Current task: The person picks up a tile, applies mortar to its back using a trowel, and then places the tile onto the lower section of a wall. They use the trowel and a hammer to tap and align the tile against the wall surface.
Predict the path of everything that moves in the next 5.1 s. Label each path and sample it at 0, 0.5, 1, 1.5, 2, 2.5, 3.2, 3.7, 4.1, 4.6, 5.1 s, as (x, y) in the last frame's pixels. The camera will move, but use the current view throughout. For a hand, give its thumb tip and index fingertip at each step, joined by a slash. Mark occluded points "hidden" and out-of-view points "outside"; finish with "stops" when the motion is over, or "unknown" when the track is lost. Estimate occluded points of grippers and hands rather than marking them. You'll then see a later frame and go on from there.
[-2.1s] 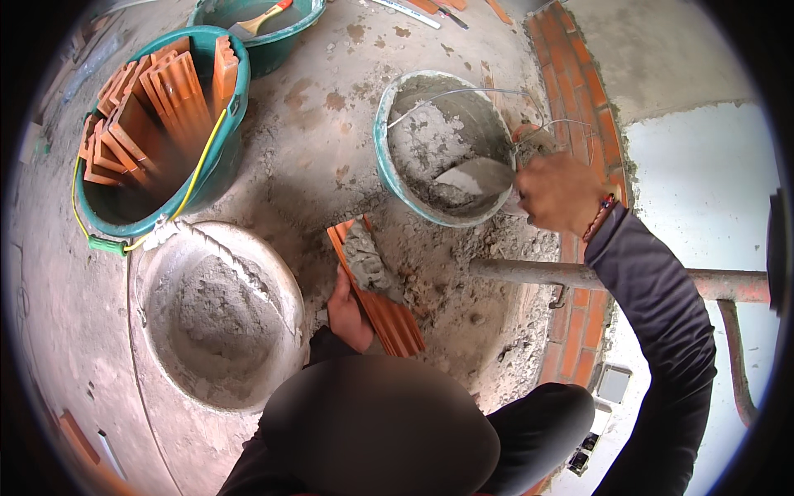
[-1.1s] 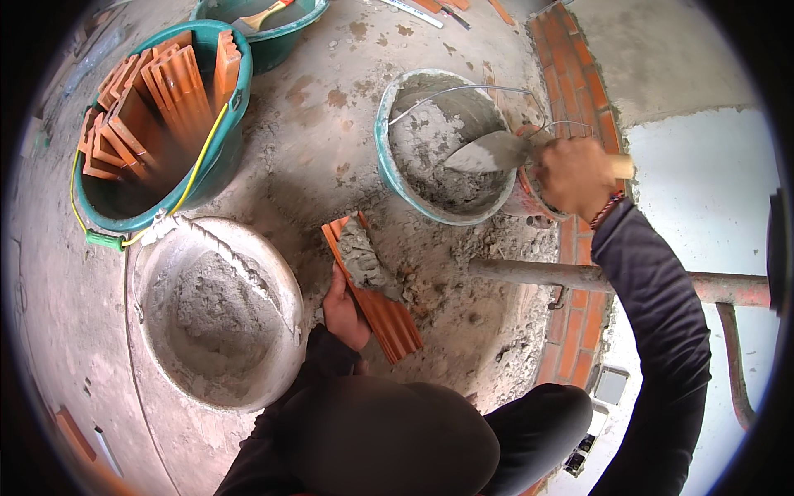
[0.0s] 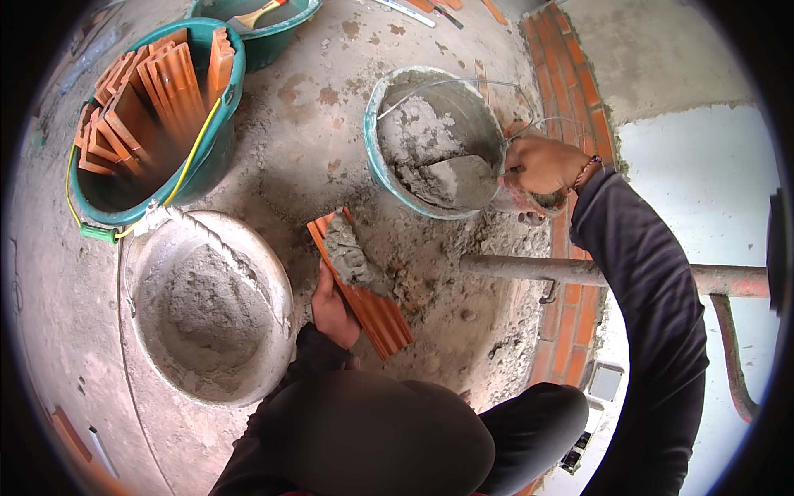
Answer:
orange terracotta tile: (360, 283) (358, 270) (376, 246) (376, 252) (362, 253) (363, 255) (366, 255) (371, 255) (374, 257) (373, 258) (389, 257)
steel trowel with wooden handle: (478, 181) (471, 191) (492, 283) (490, 303) (480, 336) (476, 328) (481, 339) (487, 351) (488, 267) (518, 234) (479, 275)
left hand: (320, 262)/(349, 248) (314, 254)/(346, 236) (327, 231)/(362, 210) (328, 240)/(365, 216) (322, 242)/(354, 218) (324, 243)/(356, 216) (329, 240)/(366, 217) (333, 237)/(368, 216) (329, 240)/(363, 218) (325, 242)/(359, 219) (343, 238)/(379, 215)
right hand: (503, 179)/(515, 177) (505, 204)/(515, 222) (534, 332)/(527, 330) (503, 375)/(511, 352) (501, 400)/(512, 383) (490, 397)/(506, 385) (522, 389)/(525, 388) (535, 391)/(533, 399) (533, 299)/(523, 322) (527, 290)/(529, 291) (483, 323)/(491, 311)

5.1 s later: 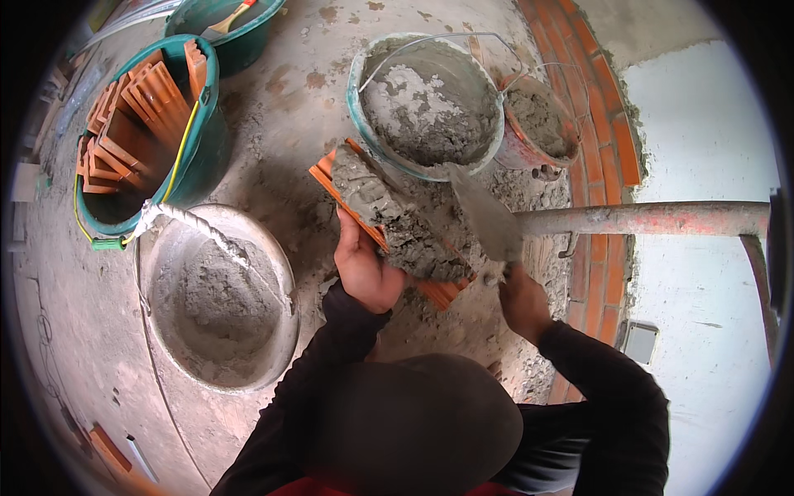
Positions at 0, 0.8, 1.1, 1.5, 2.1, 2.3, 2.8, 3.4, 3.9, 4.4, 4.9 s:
orange terracotta tile: (390, 223) (397, 207) (393, 204) (393, 204) (393, 216) (395, 217) (395, 214) (474, 242) (509, 214) (554, 193) (452, 206)
steel trowel with wooden handle: (494, 236) (496, 322) (516, 318) (525, 320) (514, 320) (505, 314) (522, 314) (537, 200) (575, 169) (627, 162) (549, 160)
left hand: (340, 210)/(375, 182) (339, 209)/(380, 171) (342, 208)/(376, 169) (347, 204)/(379, 171) (342, 204)/(376, 175) (339, 205)/(370, 176) (336, 200)/(364, 170) (408, 196)/(462, 182) (434, 151)/(497, 140) (488, 111)/(519, 115) (402, 176)/(450, 156)
right hand: (503, 285)/(510, 272) (503, 392)/(511, 377) (517, 393)/(520, 384) (559, 378)/(545, 393) (560, 347)/(559, 377) (547, 348)/(550, 374) (560, 344)/(564, 360) (532, 267)/(531, 254) (557, 256)/(566, 234) (595, 235)/(604, 221) (540, 224)/(531, 237)

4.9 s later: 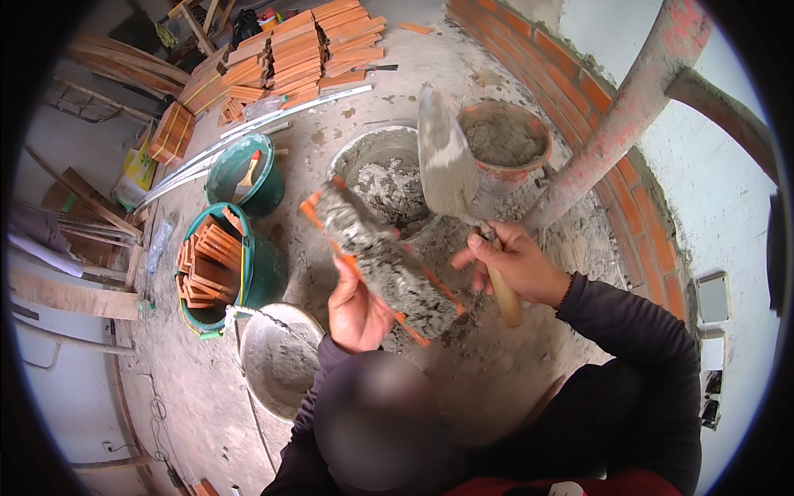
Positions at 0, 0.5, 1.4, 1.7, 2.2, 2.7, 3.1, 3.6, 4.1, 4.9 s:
orange terracotta tile: (382, 263) (308, 284) (326, 268) (334, 261) (342, 266) (405, 288) (524, 327) (629, 274) (623, 215) (640, 194)
steel trowel with wooden handle: (455, 188) (460, 266) (486, 281) (451, 224) (489, 276) (626, 338) (621, 344) (660, 348) (726, 313) (713, 252)
thin white guide string: hidden hidden hidden hidden hidden hidden hidden (696, 254) (696, 245) (675, 208)
left hand: (331, 260)/(373, 231) (272, 296)/(289, 259) (279, 276)/(303, 237) (288, 268)/(315, 230) (291, 275)/(315, 236) (358, 271)/(390, 235) (512, 339)/(529, 315) (632, 246)/(632, 250) (613, 191)/(618, 193) (627, 178)/(633, 183)
right hand: (472, 243)/(475, 257) (480, 289)/(489, 302) (511, 319)/(514, 307) (467, 275)/(473, 261) (517, 318)/(515, 306) (612, 361)/(618, 349) (593, 379)/(596, 375) (626, 375)/(632, 372) (700, 343)/(705, 338) (699, 294)/(702, 279)

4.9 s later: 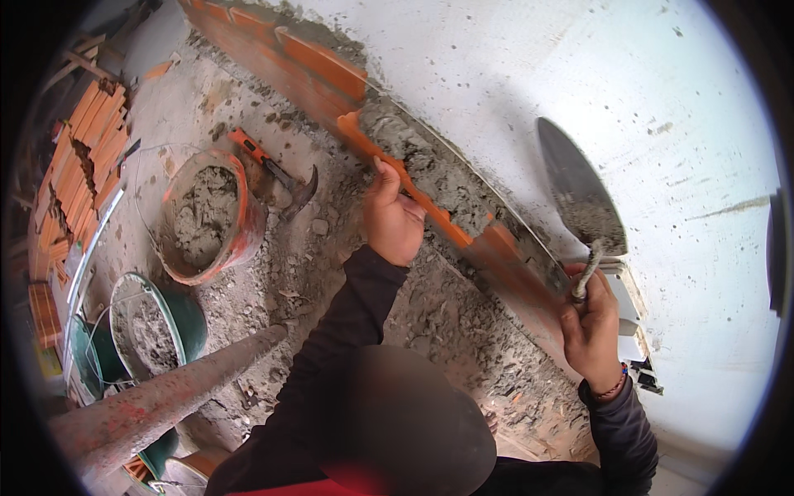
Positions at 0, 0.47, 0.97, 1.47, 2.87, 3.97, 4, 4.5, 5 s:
orange terracotta tile: (416, 174) (423, 158) (435, 139) (438, 135) (438, 135) (435, 137) (437, 136) stops
steel trowel with wooden handle: (591, 221) (626, 195) (626, 195) (617, 197) (330, 258) (299, 266) (300, 266) (317, 254) outside
thin white guide string: (484, 181) (493, 161) (498, 165) (495, 166) (477, 172) stops
left hand: (379, 166)/(400, 160) (400, 139)/(419, 132) (427, 128)/(429, 122) (431, 124)/(397, 112) (494, 192)/(401, 115) (491, 196)/(397, 116) (493, 196)/(400, 116) stops
right hand: (570, 305)/(573, 276) (590, 294)/(593, 286) (591, 296)/(594, 290) (586, 297)/(589, 288) (411, 262)/(396, 242) (364, 246)/(352, 236) (367, 243)/(355, 233) (387, 228)/(363, 219) (423, 42)/(423, 43)

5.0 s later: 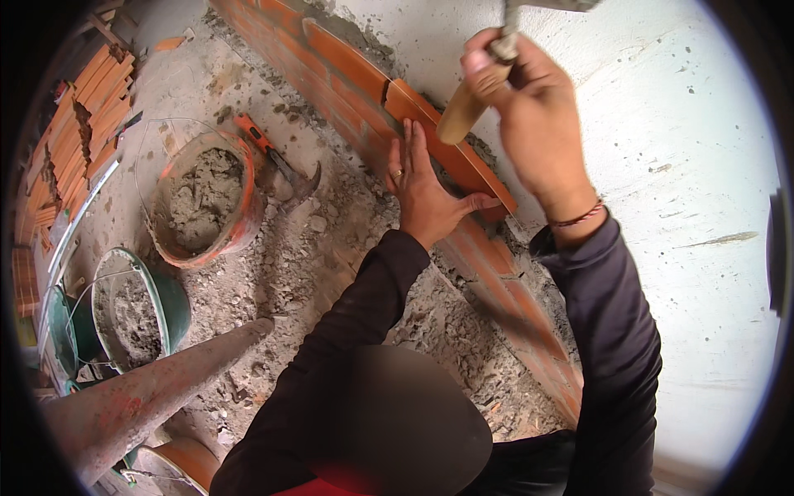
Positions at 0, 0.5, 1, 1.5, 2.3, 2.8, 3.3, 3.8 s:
steel trowel with wooden handle: (515, 12) (562, 26) (560, 30) (560, 32) (560, 31) (582, 44) (586, 50) (591, 50)
right hand: (466, 59)/(464, 60) (485, 78)/(486, 78) (487, 82)/(488, 82) (484, 82)/(487, 81) (481, 79)/(481, 77) (488, 82)/(487, 78) (490, 87)/(490, 82) (502, 87)/(502, 83)

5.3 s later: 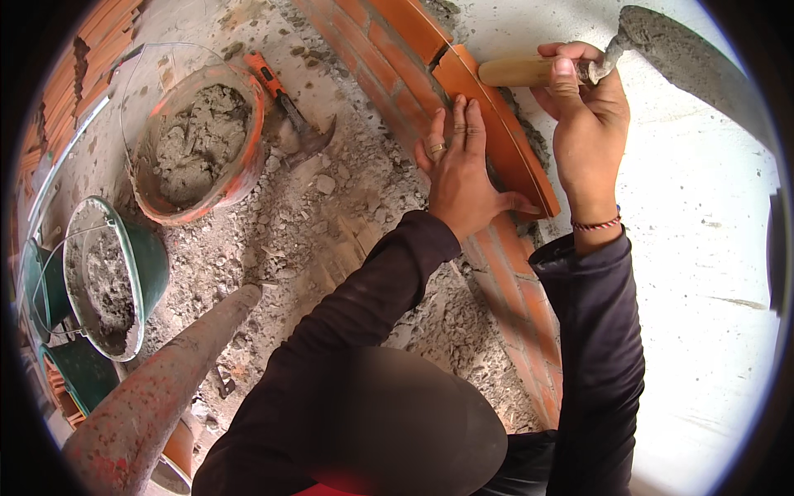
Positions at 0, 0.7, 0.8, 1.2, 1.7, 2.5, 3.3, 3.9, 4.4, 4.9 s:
steel trowel with wooden handle: (649, 52) (688, 101) (673, 92) (687, 115) (682, 127) (700, 250) (684, 130) (676, 108) (694, 66) (623, 36)
left hand: (528, 204)/(468, 102) (529, 207)/(467, 104) (530, 208)/(465, 104) (531, 209)/(465, 103) (531, 208)/(467, 103) (528, 165)/(465, 103) (537, 182)/(470, 104) (535, 181)/(460, 107) (536, 180)/(463, 103) (538, 180)/(491, 100)
right hand: (568, 54)/(559, 50) (587, 87)/(583, 81) (584, 91)/(580, 84) (603, 116)/(602, 109) (602, 127)/(600, 117) (640, 237)/(643, 222) (613, 131)/(611, 117) (590, 105)/(581, 94) (592, 49)/(582, 44) (553, 26)/(549, 29)

